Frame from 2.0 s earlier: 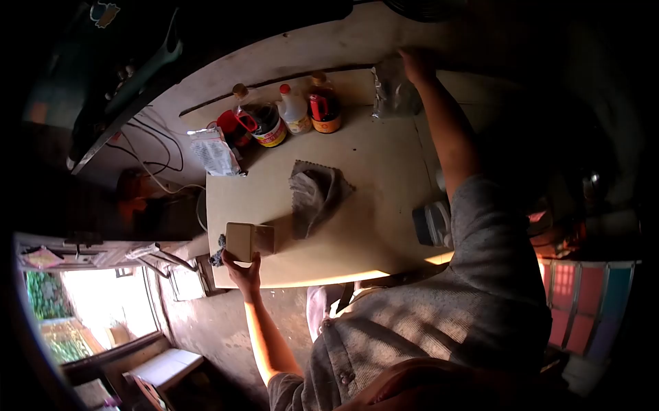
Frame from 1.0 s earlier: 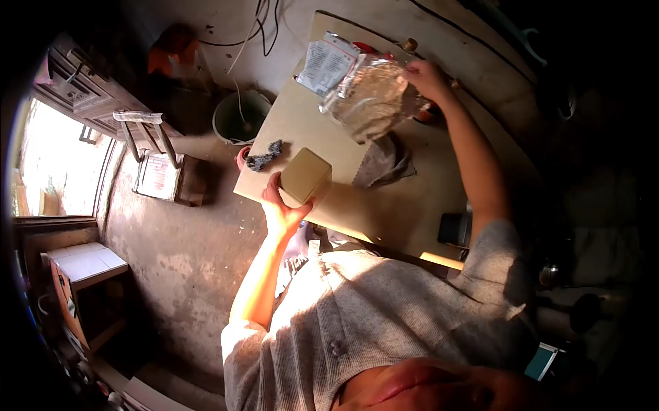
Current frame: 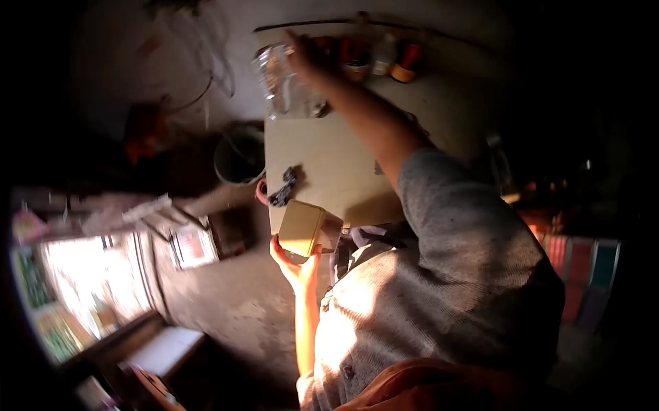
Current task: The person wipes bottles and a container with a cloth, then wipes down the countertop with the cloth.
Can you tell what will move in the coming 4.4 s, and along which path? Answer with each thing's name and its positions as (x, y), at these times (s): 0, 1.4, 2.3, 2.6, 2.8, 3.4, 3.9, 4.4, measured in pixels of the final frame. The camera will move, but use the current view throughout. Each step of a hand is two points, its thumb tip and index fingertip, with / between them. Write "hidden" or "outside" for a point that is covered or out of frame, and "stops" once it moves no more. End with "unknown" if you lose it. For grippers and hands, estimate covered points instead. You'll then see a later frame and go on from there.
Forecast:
square container with beige lid: (307, 229) (390, 147) (389, 142) (385, 153) (382, 157) (380, 160) (381, 156) (387, 150)
gray cleaning cloth: hidden (480, 90) (424, 94) (428, 154) (449, 213) (465, 270) (473, 143) (416, 116)
left hand: (317, 247)/(277, 234) (389, 133)/(363, 108) (387, 133)/(363, 111) (390, 133)/(362, 113) (393, 133)/(361, 114) (392, 134)/(362, 117) (389, 132)/(361, 115) (387, 133)/(364, 116)
right hand: (292, 54)/(290, 33) (486, 77)/(489, 77) (426, 96)/(435, 85) (437, 163)/(443, 151) (452, 223)/(457, 210) (478, 256)/(471, 269) (479, 180)/(487, 170) (427, 128)/(427, 116)

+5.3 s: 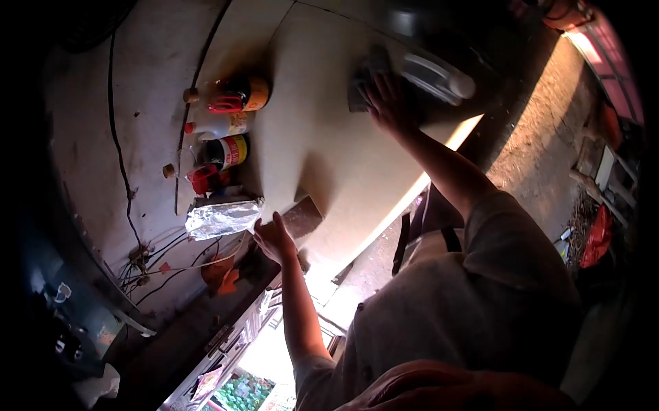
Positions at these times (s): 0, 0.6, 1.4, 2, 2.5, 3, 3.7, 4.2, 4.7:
square container with beige lid: (299, 219) (299, 222) (297, 214) (297, 213) (297, 214) (297, 212) (294, 207) (268, 43) (266, 46)
gray cleaning cloth: (369, 84) (460, 177) outside (274, 6) outside (302, 7) (405, 127) stops
left hand: (276, 214)/(258, 220) (276, 215)/(260, 222) (276, 215)/(263, 221) (276, 214)/(261, 221) (277, 213)/(262, 221) (277, 213)/(263, 221) (293, 211)/(251, 180) (260, 45)/(238, 13) (258, 38)/(228, 22)
right hand: (370, 107)/(367, 85) (472, 157)/(465, 156) (236, 11)/(238, 5) outside outside (288, 23)/(292, 14) (404, 155)/(401, 143) (411, 150)/(409, 137) (412, 159)/(408, 142)

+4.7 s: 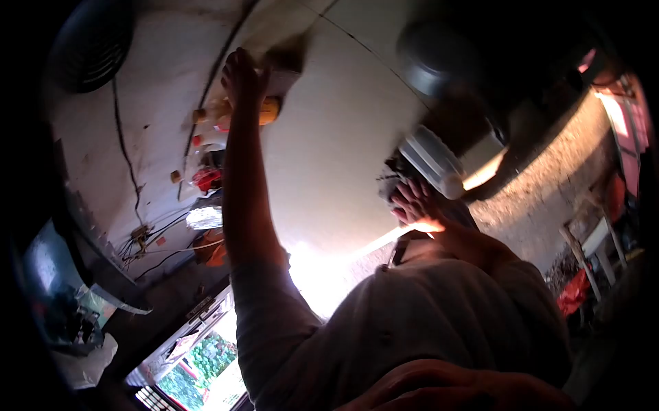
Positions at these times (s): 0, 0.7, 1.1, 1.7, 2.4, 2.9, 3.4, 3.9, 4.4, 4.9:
square container with beige lid: (278, 74) (260, 86) (260, 86) hidden hidden hidden hidden hidden hidden hidden
gray cleaning cloth: (395, 185) (493, 214) (386, 226) (361, 271) (302, 212) (355, 242) (324, 219) (317, 229) (359, 220) (313, 249)
plastic jug of dark liquid with white cap: (431, 160) (432, 172) (363, 221) (309, 251) (304, 235) (306, 234) (315, 238) (319, 242) (328, 241) (316, 250)
left hand: (270, 67)/(239, 45) (419, 189)/(417, 178) (362, 235)/(371, 220) (294, 257)/(299, 248) (295, 243)/(297, 230) (296, 242)/(296, 228) (299, 245)/(306, 234) (306, 248)/(310, 237) (314, 253)/(311, 248) (301, 252)/(307, 243)
right hand: (396, 212)/(396, 196) (512, 213)/(508, 203) (374, 254)/(371, 245) (360, 262)/(356, 255) (292, 211)/(298, 219) (345, 237)/(347, 233) (302, 212)/(307, 217) (316, 229)/(318, 224) (357, 215)/(356, 212) (322, 262)/(307, 250)

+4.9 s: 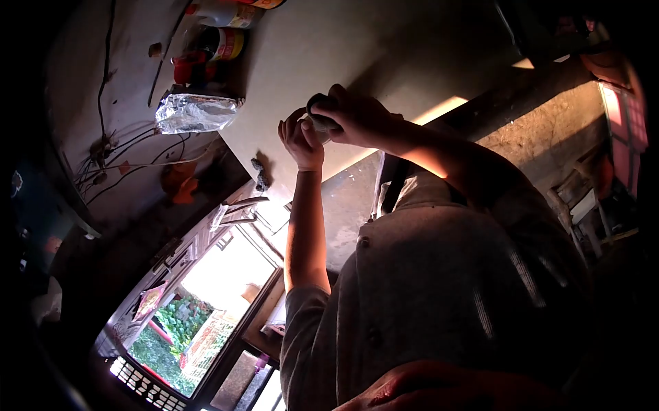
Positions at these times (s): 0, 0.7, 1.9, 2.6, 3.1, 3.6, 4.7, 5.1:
gray cleaning cloth: (324, 110) (346, 113) (330, 101) (358, 100) (327, 113) (337, 108) (434, 12) (430, 21)
plastic jug of dark liquid with white cap: (321, 127) (329, 121) (328, 131) (326, 128) (317, 156) (293, 123) outside outside
left hand: (305, 121)/(311, 117) (310, 119)/(313, 119) (301, 123)/(290, 129) (315, 129)/(287, 123) (298, 170)/(283, 140) (284, 131)/(264, 115) outside outside
right hand: (334, 132)/(318, 109) (346, 116)/(339, 100) (340, 110)/(328, 100) (347, 99)/(337, 97) (312, 121)/(319, 130) (342, 104)/(309, 107) (434, 29)/(439, 19) (444, 40)/(439, 16)

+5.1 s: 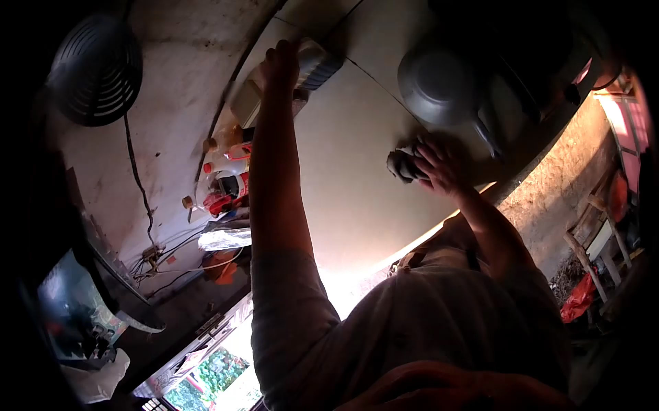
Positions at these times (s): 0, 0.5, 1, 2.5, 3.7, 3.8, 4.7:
gray cleaning cloth: (407, 164) (406, 163) (355, 108) (440, 199) (291, 272) (295, 283) (343, 255)
plastic jug of dark liquid with white cap: (310, 65) (298, 67) (291, 72) stops
small dark scouring rag: (289, 280) (289, 280) (289, 280) (289, 280) (322, 329) (347, 334) (376, 329)
left hand: (291, 50)/(296, 44) (278, 52)/(271, 44) (315, 227)/(305, 219) (370, 331)/(366, 327) (320, 330)/(322, 327) (344, 335)/(346, 333) (371, 327)/(374, 327)
right hand: (422, 180)/(415, 158) (420, 180)/(413, 154) (367, 126)/(371, 112) (443, 217)/(434, 201) (293, 290)/(285, 280) (300, 300)/(291, 293) (336, 277)/(329, 268)

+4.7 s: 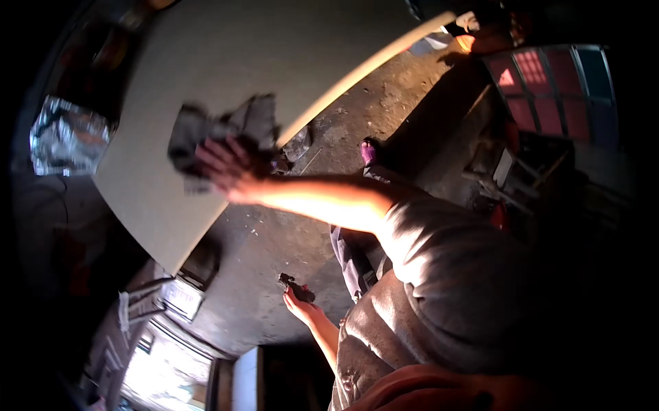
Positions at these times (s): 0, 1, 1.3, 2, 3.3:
gray cleaning cloth: (224, 136) (410, 43) (444, 35) (436, 31) hidden
small dark scouring rag: (297, 289) (361, 121) (365, 124) (358, 126) (390, 174)
left hand: (288, 288)/(292, 288) (372, 134)/(362, 131) (371, 131)/(366, 127) (359, 133)/(356, 126) (395, 184)/(390, 181)
right hand: (213, 186)/(201, 167) (475, 10)/(474, 6) (435, 27)/(442, 27) (428, 22)/(431, 22) (430, 7)/(434, 6)

